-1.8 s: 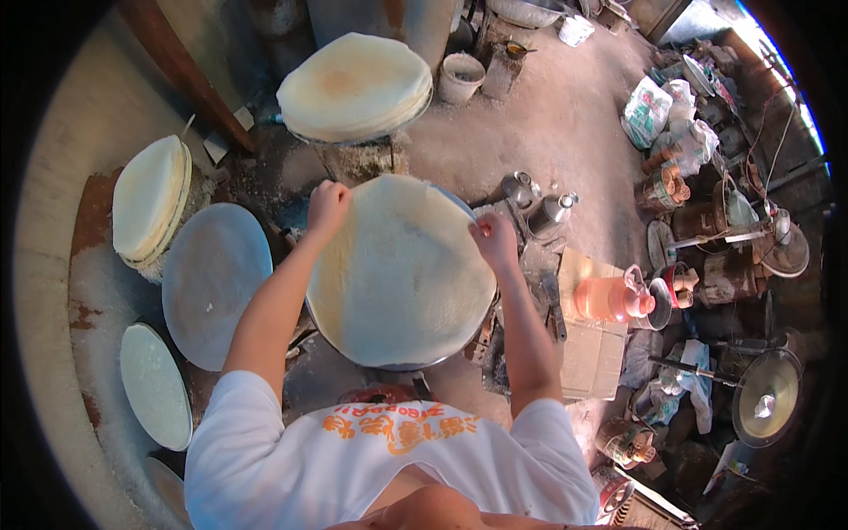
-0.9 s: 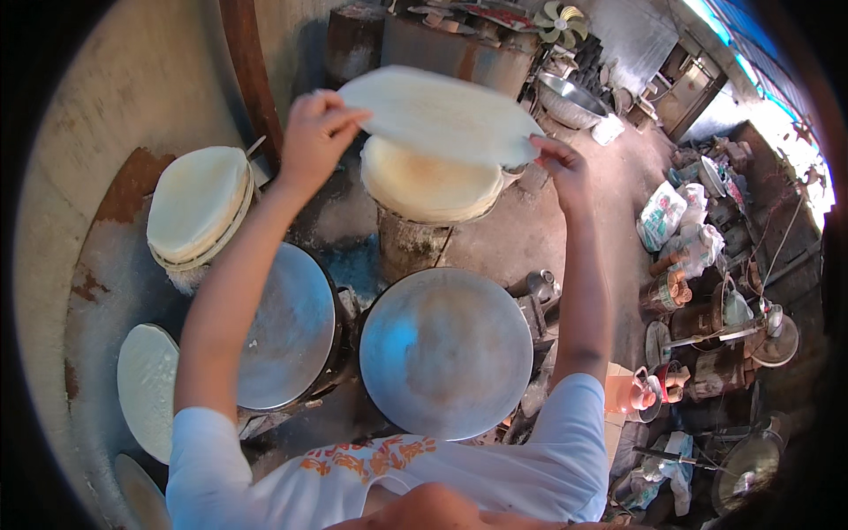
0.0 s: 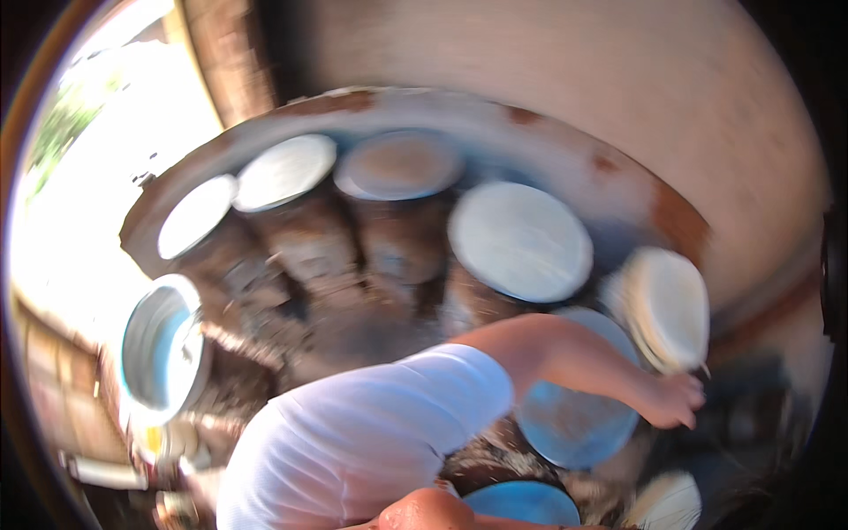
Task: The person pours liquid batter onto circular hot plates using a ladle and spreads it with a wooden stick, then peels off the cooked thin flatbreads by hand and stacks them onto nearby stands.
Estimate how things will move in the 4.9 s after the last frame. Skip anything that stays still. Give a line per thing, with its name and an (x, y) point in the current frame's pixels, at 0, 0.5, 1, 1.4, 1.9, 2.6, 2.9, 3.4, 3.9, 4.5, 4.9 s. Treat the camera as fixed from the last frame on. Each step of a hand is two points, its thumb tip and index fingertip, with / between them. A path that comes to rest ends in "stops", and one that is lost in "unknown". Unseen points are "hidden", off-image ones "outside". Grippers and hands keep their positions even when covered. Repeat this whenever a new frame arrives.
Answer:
metal ladle: hidden (186, 323) (189, 336) (190, 365) (186, 347) (168, 322) (89, 279) (108, 319) (139, 267) outside outside
long flat wooden spreader stick: hidden (202, 323) (199, 327) (184, 314) (174, 312) (170, 317) (113, 283) (122, 312) (165, 293) outside outside
left hand: (693, 436)/(700, 435) (373, 242)/(385, 233) (219, 307)/(220, 317) (194, 370)/(192, 367) (190, 353)/(191, 352) (174, 327)/(173, 336) (90, 293)/(91, 307) (105, 329)/(103, 341) (145, 284)/(143, 287) outside outside
right hand: (649, 501)/(655, 494) (350, 285)/(350, 280) (229, 343)/(230, 352) (215, 322)/(217, 324) (210, 306)/(212, 306) (200, 330)/(202, 331) (134, 292)/(134, 291) (152, 323)/(150, 321) (200, 342)/(202, 332) outside outside

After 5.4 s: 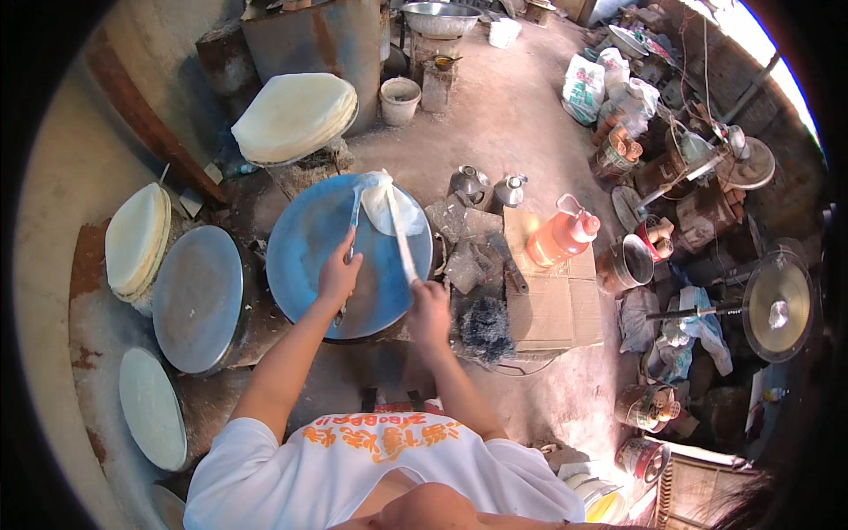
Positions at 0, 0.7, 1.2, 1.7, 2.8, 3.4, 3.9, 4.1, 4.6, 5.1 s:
metal ladle: (354, 223) (290, 234) (285, 264) (283, 309) (248, 325) (302, 364) (232, 315) (193, 345) (193, 368) (244, 334)
long flat wooden spreader stick: (401, 241) (374, 232) (381, 225) (386, 233) (371, 245) (382, 268) (351, 333) (286, 334) (369, 312) (392, 264)
left hand: (359, 260)/(352, 232) (290, 270)/(285, 241) (294, 305)/(283, 278) (312, 341)/(292, 323) (280, 357)/(259, 343) (329, 394)/(307, 377) (265, 382)/(247, 347) (217, 393)/(205, 355) (217, 426)/(198, 386) (267, 398)/(248, 357)
right hand: (422, 307)/(422, 288) (408, 299)/(402, 280) (416, 281)/(408, 266) (430, 287)/(416, 273) (394, 246)/(378, 243) (440, 256)/(421, 253) (364, 356)/(360, 343) (297, 365)/(298, 357) (343, 349)/(347, 340) (400, 320)/(399, 307)

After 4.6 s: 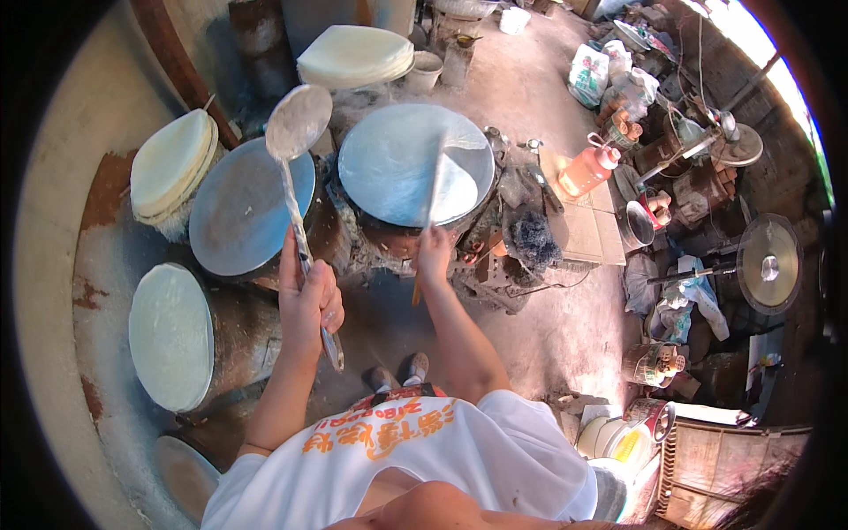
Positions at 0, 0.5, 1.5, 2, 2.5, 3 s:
metal ladle: (292, 201) (356, 171) (420, 120) (387, 145) (396, 173) (314, 139)
long flat wooden spreader stick: (432, 205) (449, 168) (465, 173) (459, 156) (420, 206) (387, 191)
left hand: (306, 269)/(281, 235) (372, 234)/(349, 202) (424, 145)/(418, 131) (384, 150)/(382, 158) (411, 175)/(406, 185) (298, 155)/(301, 148)
right hand: (407, 241)/(407, 236) (457, 216)/(454, 208) (482, 211)/(481, 203) (485, 201)/(481, 192) (439, 242)/(437, 232) (442, 226)/(440, 213)

